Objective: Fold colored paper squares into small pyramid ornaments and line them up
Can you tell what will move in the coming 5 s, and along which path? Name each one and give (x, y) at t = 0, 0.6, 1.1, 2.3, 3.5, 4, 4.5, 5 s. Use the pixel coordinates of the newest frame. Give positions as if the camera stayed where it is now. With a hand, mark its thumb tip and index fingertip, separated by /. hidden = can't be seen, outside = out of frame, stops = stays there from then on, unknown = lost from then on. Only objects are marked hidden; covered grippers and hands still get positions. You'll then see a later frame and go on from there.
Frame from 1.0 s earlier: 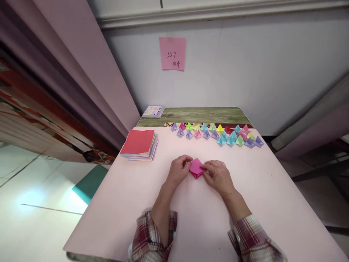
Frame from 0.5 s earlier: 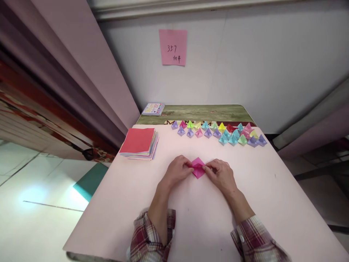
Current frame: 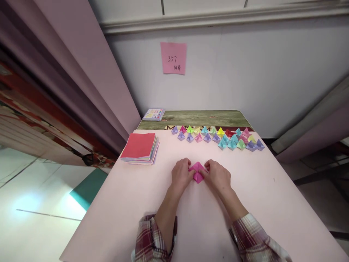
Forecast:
magenta origami paper: (198, 172) (199, 173) (203, 177) (211, 169) (208, 170) (204, 174) stops
left hand: (193, 171)/(191, 167) (201, 174)/(196, 173) (201, 167)/(198, 168) (207, 168)/(205, 169) (207, 168)/(205, 169) (204, 173)/(204, 163) (201, 187)/(208, 182) (202, 195)/(207, 181)
right hand: (202, 170)/(206, 168) (200, 171)/(204, 174) (205, 169)/(204, 167) (216, 160)/(213, 164) unknown

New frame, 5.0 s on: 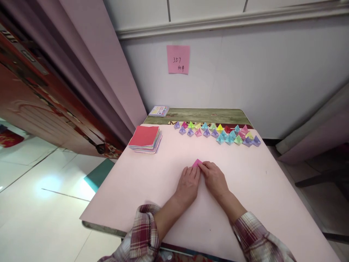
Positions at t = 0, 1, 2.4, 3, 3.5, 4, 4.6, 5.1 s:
magenta origami paper: (197, 164) (200, 165) (196, 156) (202, 147) (204, 148) (204, 151) (203, 151) (197, 154)
left hand: (195, 180)/(202, 169) (195, 183)/(202, 172) (190, 147)/(189, 149) (200, 147)/(199, 151) (200, 147)/(201, 153) (203, 149)/(201, 155) (203, 148)/(205, 151) (199, 153)/(201, 153)
right hand: (205, 170)/(197, 165) (212, 163)/(209, 163) (199, 159)/(203, 161) (201, 149)/(202, 152) (207, 146)/(206, 150) (206, 147)/(205, 153) (207, 146)/(206, 152) (202, 150)/(202, 149)

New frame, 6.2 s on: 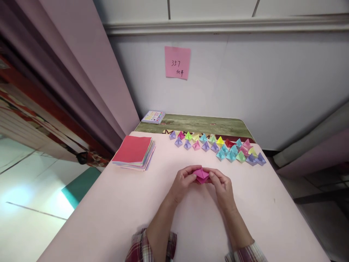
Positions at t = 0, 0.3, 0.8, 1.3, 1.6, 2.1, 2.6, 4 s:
left hand: (200, 176)/(202, 168) (200, 175)/(198, 165) (197, 178)/(198, 179) (193, 181)/(201, 179) (195, 184)/(201, 179) (200, 182)/(201, 181) (197, 179)/(199, 181) (197, 176)/(201, 174)
right hand: (209, 174)/(203, 171) (203, 176)/(202, 172) (204, 180)/(201, 178) (203, 185)/(202, 181) (202, 185)/(202, 181) (202, 184)/(202, 181) (205, 180)/(204, 182) (206, 177)/(201, 177)

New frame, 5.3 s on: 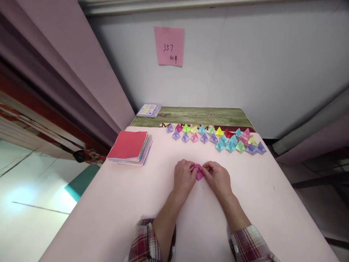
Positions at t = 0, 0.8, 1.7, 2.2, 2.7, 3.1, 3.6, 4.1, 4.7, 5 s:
left hand: (196, 168)/(196, 167) (194, 167)/(196, 171) (195, 170)/(195, 171) (195, 171)/(196, 168) (196, 167)/(199, 167) (198, 174)/(198, 176) (195, 172)/(195, 175) (195, 170)/(198, 171) (194, 170)/(195, 174) (193, 172)/(196, 174)
right hand: (202, 167)/(204, 171) (202, 167)/(204, 170) (202, 170)/(205, 174) (201, 171)/(201, 173) (206, 168)/(202, 168) (205, 175)/(205, 177) (205, 171)/(207, 175) (206, 171)/(205, 174) (202, 170)/(206, 174) (201, 172)/(206, 176)

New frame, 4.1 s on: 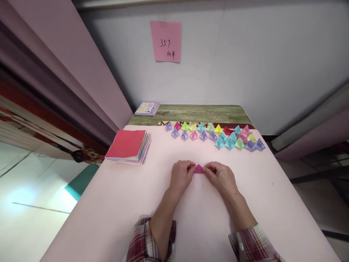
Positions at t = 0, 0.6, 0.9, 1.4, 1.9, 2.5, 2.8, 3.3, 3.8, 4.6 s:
magenta origami paper: (198, 169) (198, 169) (198, 170) (199, 171) (200, 162) (196, 164) (195, 165) (202, 162) (202, 162) (195, 165)
left hand: (194, 168)/(197, 169) (193, 168)/(194, 171) (192, 170)/(195, 172) (192, 171)/(195, 173) (199, 165)/(199, 164) (195, 160)/(194, 164) (193, 160)/(193, 166) (195, 161)/(194, 162) (199, 165)/(198, 164) (197, 163)/(197, 169)
right hand: (205, 168)/(204, 172) (201, 167)/(205, 171) (200, 170)/(205, 174) (201, 172)/(203, 172) (202, 165)/(204, 166) (196, 168)/(200, 172) (196, 168)/(198, 172) (206, 160)/(206, 162) (206, 160)/(205, 162) (200, 165)/(200, 168)

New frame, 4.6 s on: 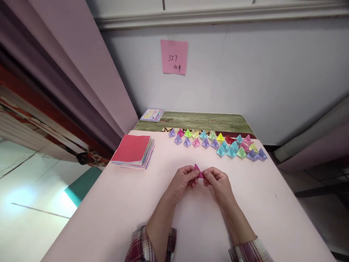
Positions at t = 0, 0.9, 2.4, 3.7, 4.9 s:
magenta origami paper: (198, 172) (200, 175) (200, 170) (199, 174) (199, 185)
left hand: (200, 170)/(200, 176) (203, 174)/(198, 170) (206, 177)/(204, 177) (199, 170)/(197, 175) (197, 181)/(201, 181)
right hand: (204, 172)/(203, 175) (202, 173)/(201, 171) (207, 176)/(201, 171) (202, 173)/(202, 174) (201, 182)/(201, 185)

